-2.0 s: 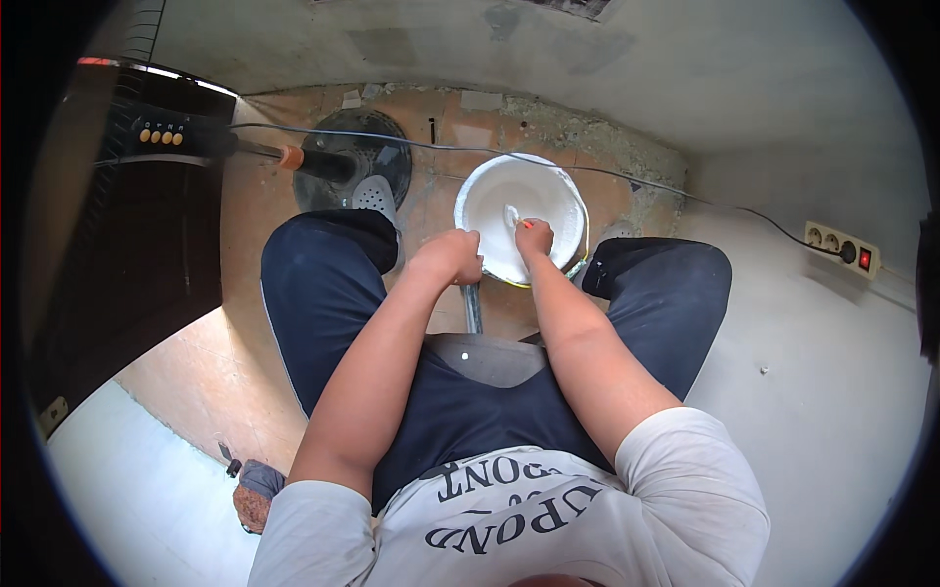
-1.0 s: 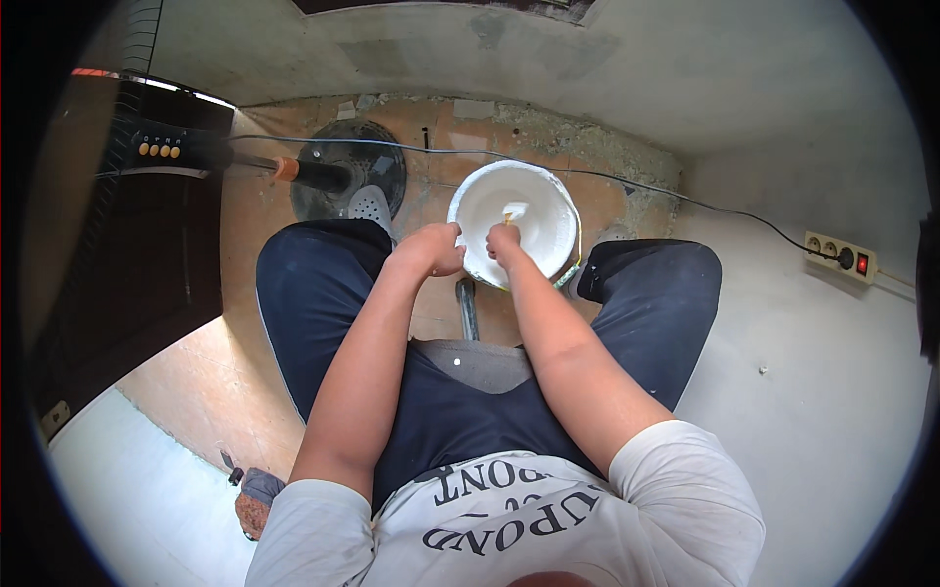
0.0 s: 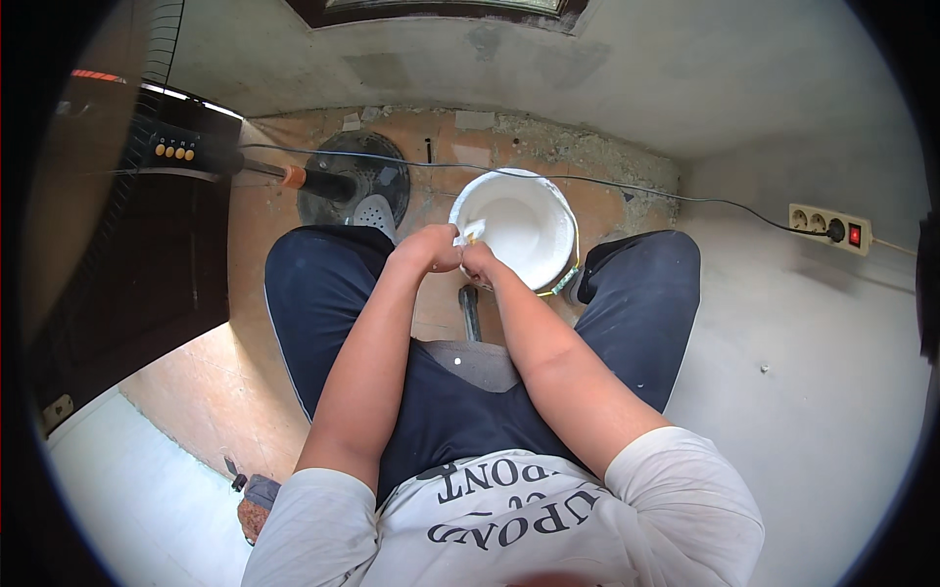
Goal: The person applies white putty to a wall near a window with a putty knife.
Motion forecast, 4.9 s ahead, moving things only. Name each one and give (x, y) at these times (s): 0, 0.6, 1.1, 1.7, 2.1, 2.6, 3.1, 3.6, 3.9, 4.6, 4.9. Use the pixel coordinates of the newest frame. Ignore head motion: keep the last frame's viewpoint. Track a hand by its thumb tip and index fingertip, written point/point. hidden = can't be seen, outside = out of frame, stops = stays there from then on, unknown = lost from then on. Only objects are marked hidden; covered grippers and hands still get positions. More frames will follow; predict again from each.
paint-coated brush with yellow and red handle: (470, 238) (480, 231) (495, 219) (522, 154) (481, 118) (389, 85) (404, 109) (387, 71) (404, 112) (382, 74) (408, 112)
right hand: (461, 249)/(458, 254) (473, 240)/(470, 246) (486, 230)/(481, 232) (508, 168)/(502, 167) (470, 134)/(469, 127) (392, 94)/(390, 105) (401, 111)/(397, 128) (384, 77)/(385, 91) (402, 111)/(396, 129) (379, 82)/(376, 94) (407, 114)/(402, 132)

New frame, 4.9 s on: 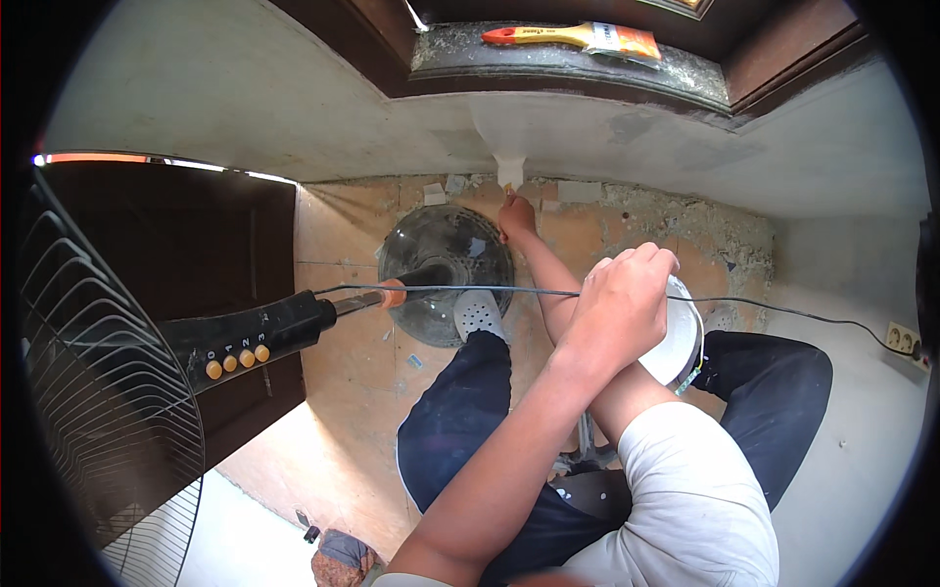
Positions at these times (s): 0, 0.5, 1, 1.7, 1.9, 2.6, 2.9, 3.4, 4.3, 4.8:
paint-coated brush with yellow and red handle: (510, 185) (507, 170) (496, 175) (512, 168) (514, 163) (519, 185) (510, 168) (496, 170) (515, 179) (527, 182)
right hand: (509, 187)/(504, 209) (506, 175)/(497, 200) (500, 179)/(502, 189) (517, 173)/(510, 195) (517, 177)/(510, 190) (518, 183)/(510, 209) (505, 176)/(496, 200) (495, 179)/(493, 187) (522, 187)/(512, 204) (528, 187)/(524, 194)

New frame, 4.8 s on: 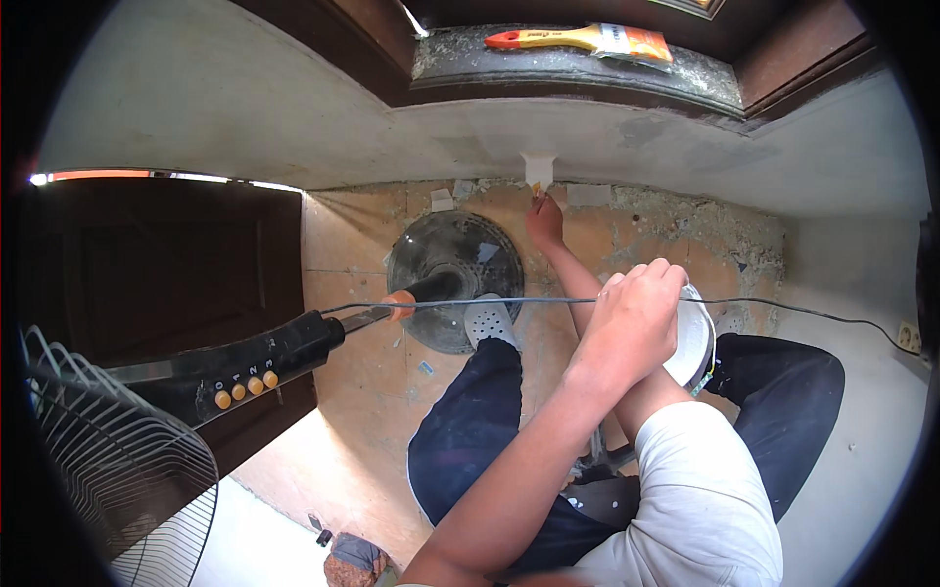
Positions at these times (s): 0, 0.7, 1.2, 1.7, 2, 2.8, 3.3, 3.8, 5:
paint-coated brush with yellow and red handle: (538, 185) (544, 173) (547, 177) (568, 177) (536, 183) (556, 187) (553, 186) (566, 178) (637, 295)
left hand: (665, 299)/(678, 284) (671, 301)/(684, 285) (669, 301)/(681, 285) (679, 300)/(692, 285) (671, 301)/(682, 283) (673, 299)/(685, 283) (672, 301)/(682, 286) (677, 301)/(686, 286) (595, 280)/(605, 268)
right hand: (539, 190)/(535, 197) (546, 182)/(537, 203) (546, 182)/(540, 190) (545, 183)/(542, 201) (546, 192)/(538, 210) (555, 190)/(550, 211) (558, 194)/(548, 207) (552, 178)/(547, 198) (643, 308)/(635, 317)

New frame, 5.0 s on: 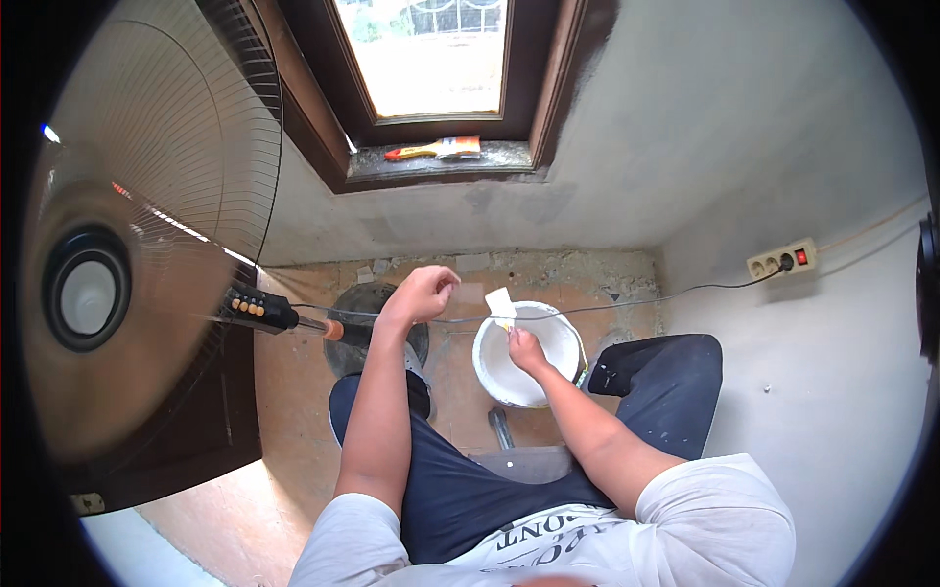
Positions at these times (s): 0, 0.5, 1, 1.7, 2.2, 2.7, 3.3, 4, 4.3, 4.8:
paint-coated brush with yellow and red handle: (507, 321) (544, 359) (532, 363) (530, 361) (529, 369) (528, 358) (496, 376) (494, 373) (500, 368) (493, 374)
left hand: (449, 287)/(456, 281) (498, 375)/(499, 361) (496, 377)/(492, 367) (502, 380)/(495, 368) (504, 380)/(497, 369) (500, 374)/(493, 362) (478, 360)/(470, 350) stops
right hand: (512, 329)/(510, 340) (539, 364)/(543, 375) (533, 365)/(539, 373) (534, 358)/(538, 358) (533, 363)/(536, 365) (537, 359)/(536, 363) (493, 382)/(492, 391) (488, 381)/(488, 390) stops

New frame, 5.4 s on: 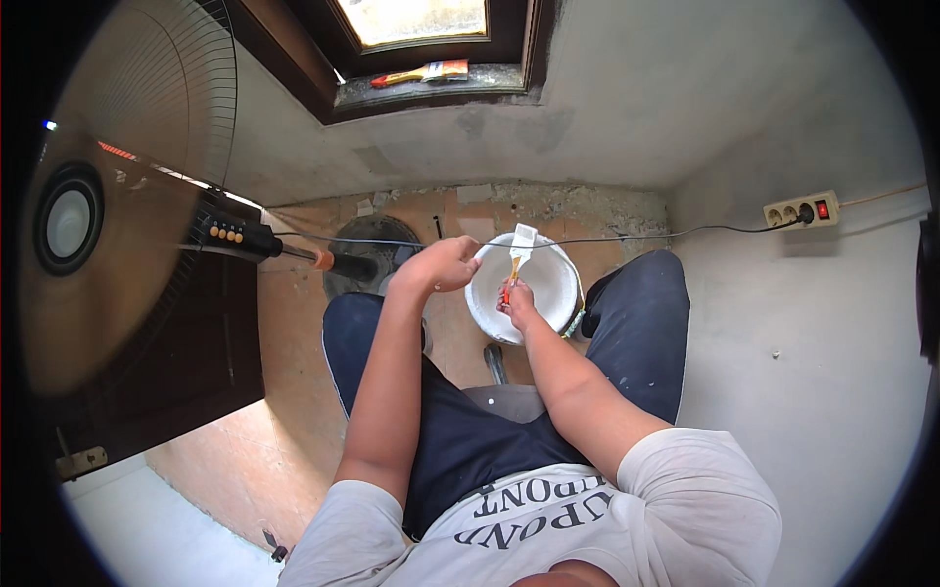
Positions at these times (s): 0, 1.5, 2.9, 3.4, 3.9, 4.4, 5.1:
paint-coated brush with yellow and red handle: (515, 264) (480, 187) (479, 186) (482, 153) (483, 194) (471, 156) (431, 188)
left hand: (478, 260)/(473, 244) (504, 211)/(510, 207) (508, 211)/(515, 207) stops
right hand: (509, 279)/(503, 280) (479, 190)/(478, 206) (478, 186)/(476, 208) (482, 158)/(476, 177) (485, 190)/(484, 214) (468, 162)/(463, 181) (428, 194)/(422, 203)

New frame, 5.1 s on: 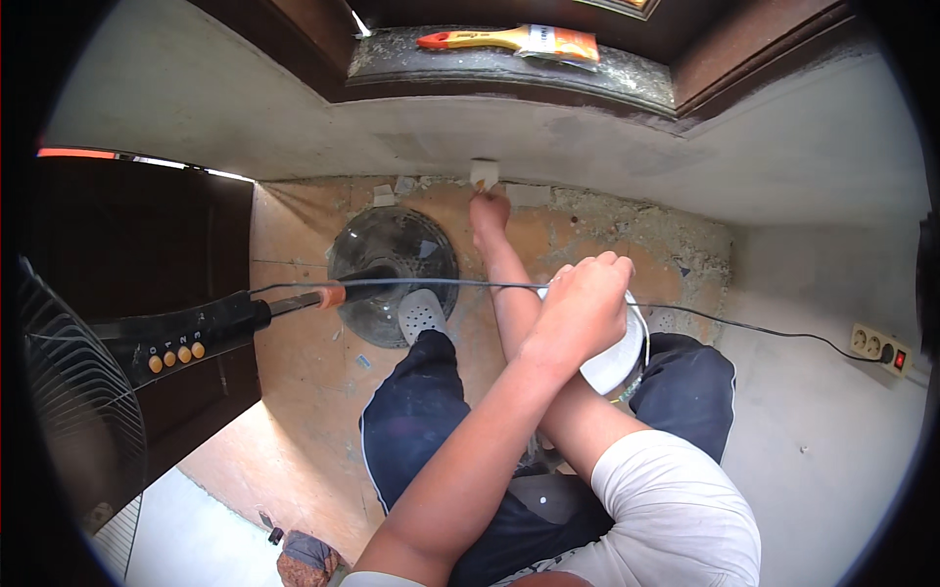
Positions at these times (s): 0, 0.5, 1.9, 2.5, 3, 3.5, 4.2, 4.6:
paint-coated brush with yellow and red handle: (482, 185) (482, 180) (494, 191) (499, 182) (471, 183) (516, 188) (537, 175) (502, 189)
right hand: (476, 191)/(467, 202) (476, 185)/(468, 193) (494, 187)/(490, 200) (492, 175)/(487, 189) (470, 193)/(461, 202) (514, 186)/(506, 200) (506, 175)/(507, 190) (501, 195)/(491, 209)

